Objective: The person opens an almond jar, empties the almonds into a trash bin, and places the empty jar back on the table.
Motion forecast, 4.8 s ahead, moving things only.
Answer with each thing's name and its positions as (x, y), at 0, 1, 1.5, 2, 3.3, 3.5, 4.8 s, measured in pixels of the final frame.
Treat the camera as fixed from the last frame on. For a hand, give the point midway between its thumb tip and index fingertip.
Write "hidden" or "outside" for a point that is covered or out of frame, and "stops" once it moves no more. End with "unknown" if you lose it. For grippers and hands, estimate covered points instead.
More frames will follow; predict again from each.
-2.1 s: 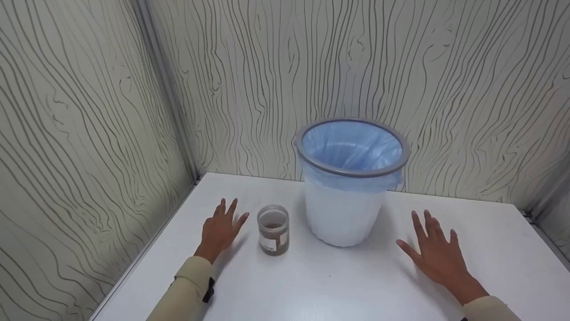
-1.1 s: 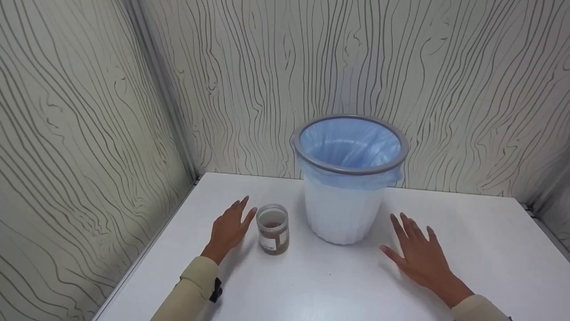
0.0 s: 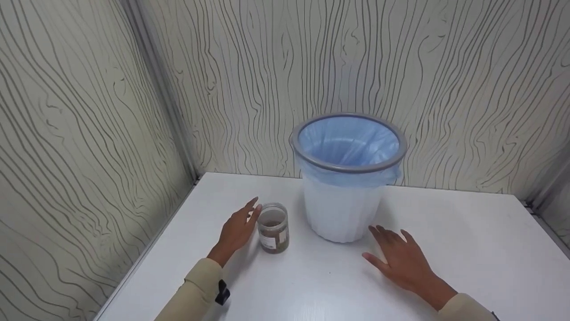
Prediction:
clear lidded almond jar: (273, 229) (273, 229) (275, 229) (281, 234) (303, 242) (305, 242) (328, 240)
left hand: (266, 210) (276, 212) (284, 220) (293, 228) (312, 233) (315, 233) (334, 234)
right hand: (373, 248) (363, 249) (363, 249) (360, 252) (354, 253) (353, 253) (355, 249)

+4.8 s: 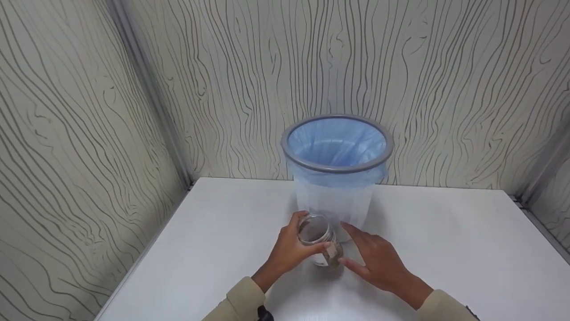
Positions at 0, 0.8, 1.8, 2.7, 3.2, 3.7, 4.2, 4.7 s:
clear lidded almond jar: (321, 241) (327, 237) (329, 236) (335, 234) (335, 230) stops
left hand: (326, 235) (330, 230) (333, 228) (337, 225) (337, 221) (336, 219) stops

